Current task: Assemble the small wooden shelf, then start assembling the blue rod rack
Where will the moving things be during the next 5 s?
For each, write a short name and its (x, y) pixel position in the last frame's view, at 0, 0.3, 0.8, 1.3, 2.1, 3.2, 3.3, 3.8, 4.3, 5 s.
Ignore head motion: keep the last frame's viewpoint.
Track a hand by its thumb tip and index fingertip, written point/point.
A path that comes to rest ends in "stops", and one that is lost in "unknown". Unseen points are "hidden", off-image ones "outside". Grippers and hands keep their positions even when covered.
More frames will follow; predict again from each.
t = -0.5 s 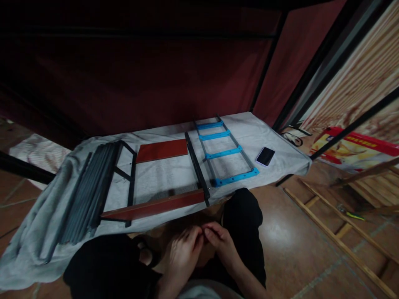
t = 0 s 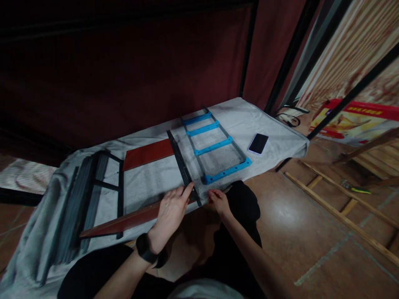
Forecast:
small shelf with black metal sides and a red-brown wooden board: (141, 217) (139, 217) (135, 218) (139, 218) (135, 217) (131, 215) (131, 214) (132, 213) (130, 214) (131, 216)
right hand: (209, 190)/(208, 194) (204, 191)/(202, 194) (200, 196)/(199, 195) (201, 195)/(201, 199) (197, 197)/(199, 200) (198, 195)/(197, 199) (198, 195)/(197, 199) (199, 194)/(198, 199) (197, 195)/(198, 200) (197, 196)/(196, 203)

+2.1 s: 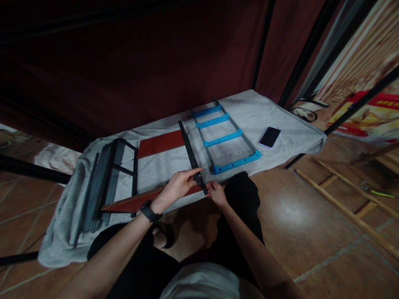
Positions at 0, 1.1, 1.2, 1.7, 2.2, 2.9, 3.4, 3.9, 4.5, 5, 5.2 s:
left hand: (196, 181)/(203, 170) (196, 182)/(200, 168) (195, 182)/(199, 168) (194, 183)/(200, 169) (195, 184)/(198, 167) (197, 184)/(200, 173) (195, 183)/(200, 174) (194, 184)/(200, 174) (190, 183)/(198, 172) (189, 182)/(198, 172) (187, 182)/(198, 172)

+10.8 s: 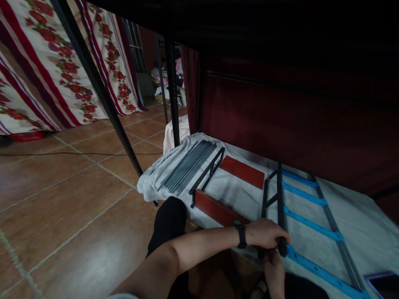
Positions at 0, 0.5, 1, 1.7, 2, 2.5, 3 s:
small shelf with black metal sides and a red-brown wooden board: (229, 218) (229, 217) (226, 214) (228, 209) (229, 212) (237, 216) (230, 219)
left hand: (277, 244)/(290, 246) (277, 242)/(288, 245) (275, 239)/(290, 242) (276, 236)/(287, 236) (277, 239)/(283, 236) (268, 235)/(272, 222) (202, 178)/(203, 174)
right hand: (267, 247)/(267, 252) (267, 247)/(267, 250) (266, 245)/(264, 246) (266, 251)/(263, 245) (270, 253)/(266, 248) (288, 243)/(282, 237) (285, 246)/(280, 242)

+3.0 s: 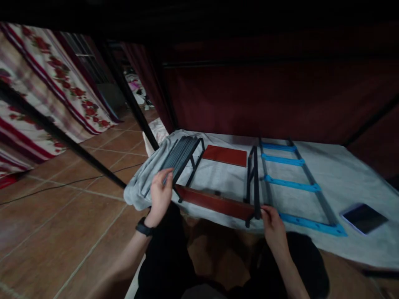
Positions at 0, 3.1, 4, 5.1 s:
small shelf with black metal sides and a red-brown wooden board: (214, 203) (206, 203) (209, 201) (214, 203)
left hand: (171, 174)/(174, 170) (170, 183)/(169, 188) (172, 183)/(171, 187) (174, 193)/(174, 196)

